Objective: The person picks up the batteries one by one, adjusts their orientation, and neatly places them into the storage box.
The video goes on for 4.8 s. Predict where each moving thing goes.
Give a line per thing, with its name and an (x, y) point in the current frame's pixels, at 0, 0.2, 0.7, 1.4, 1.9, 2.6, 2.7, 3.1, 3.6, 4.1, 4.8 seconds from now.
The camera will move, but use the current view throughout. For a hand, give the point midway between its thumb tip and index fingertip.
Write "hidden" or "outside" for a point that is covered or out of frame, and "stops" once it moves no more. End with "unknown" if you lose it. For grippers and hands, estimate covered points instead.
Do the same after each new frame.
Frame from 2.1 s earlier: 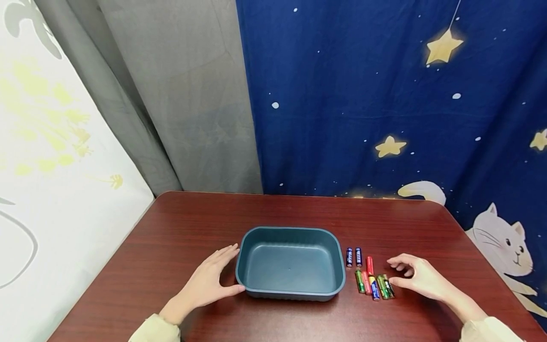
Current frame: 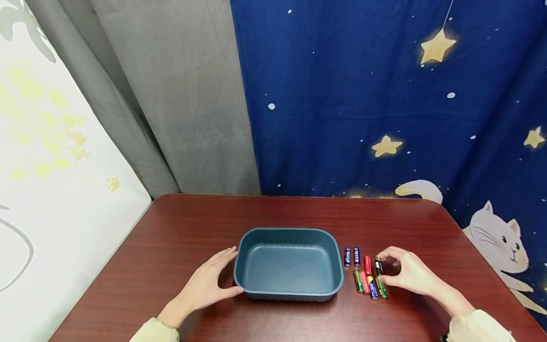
black battery: (378, 267) (370, 262) (342, 250) (312, 251) (297, 252) (274, 260) (271, 259) (262, 260) (251, 262) stops
right hand: (372, 271) (364, 264) (337, 252) (306, 253) (292, 255) (269, 262) (265, 261) (257, 260) (246, 264) (244, 268) (248, 261)

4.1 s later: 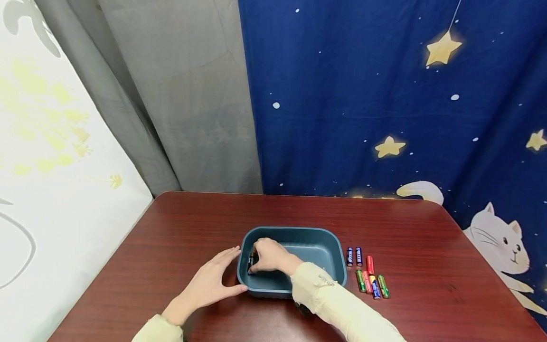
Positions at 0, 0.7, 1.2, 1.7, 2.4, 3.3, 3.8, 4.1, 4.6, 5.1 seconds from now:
green battery: (384, 286) (384, 286) (384, 286) (384, 286) (384, 286) (384, 286) (385, 286) (384, 283) (369, 263) (337, 254)
right hand: (247, 267) (251, 260) (263, 254) (292, 247) (348, 250) (375, 284) (377, 289) (377, 287) (363, 267) (331, 257)

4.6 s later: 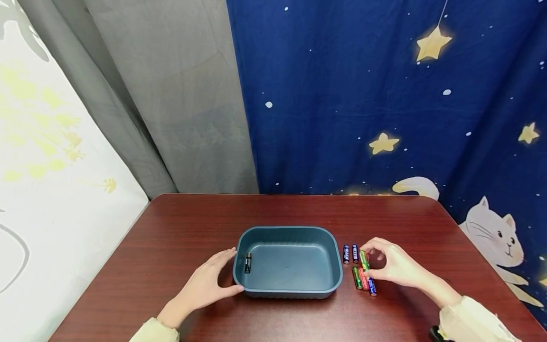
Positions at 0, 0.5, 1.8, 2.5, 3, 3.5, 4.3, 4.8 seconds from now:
green battery: (364, 260) (331, 252) (268, 251) (257, 258) (255, 259) stops
right hand: (358, 265) (326, 255) (261, 254) (250, 261) (248, 262) (247, 265) (248, 255) (270, 253)

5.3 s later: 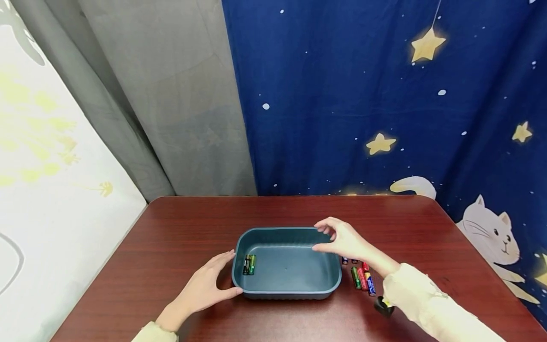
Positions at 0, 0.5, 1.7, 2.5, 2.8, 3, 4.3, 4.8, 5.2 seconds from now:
red battery: (366, 267) (366, 267) (365, 261) (365, 259) (366, 258) (367, 257) (331, 234) (301, 237) (283, 243)
right hand: (309, 239) (343, 242) (360, 263) (359, 262) (360, 262) (360, 261) (325, 237) (295, 241) (276, 247)

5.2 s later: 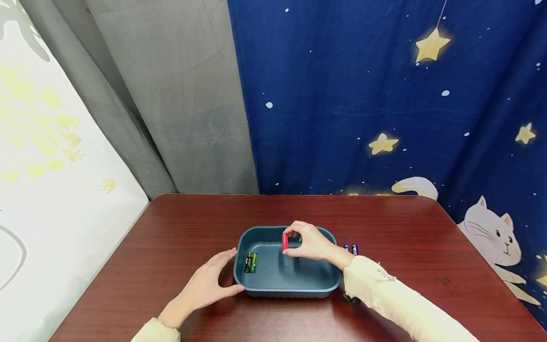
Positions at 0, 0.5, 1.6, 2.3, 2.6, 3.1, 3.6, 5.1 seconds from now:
red battery: (285, 242) (273, 248) (260, 260) stops
right hand: (278, 245) (266, 251) (253, 264) (252, 258) (259, 257) (296, 247) (340, 248) (367, 286)

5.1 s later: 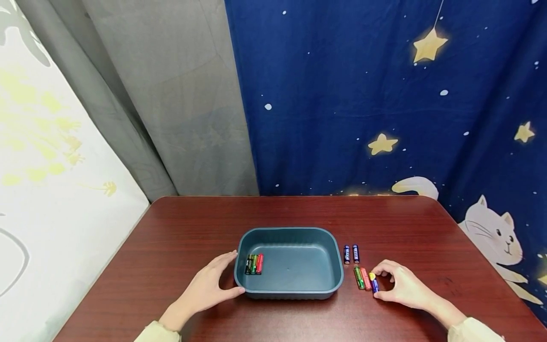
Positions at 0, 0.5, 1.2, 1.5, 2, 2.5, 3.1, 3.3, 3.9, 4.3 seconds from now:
blue battery with yellow top: (374, 283) (374, 274) (351, 249) (337, 247) (316, 248) (295, 249) (281, 253) (278, 255) (270, 260) (269, 260)
right hand: (368, 287) (368, 277) (346, 253) (331, 250) (310, 251) (289, 252) (274, 256) (271, 258) (263, 263) (262, 262)

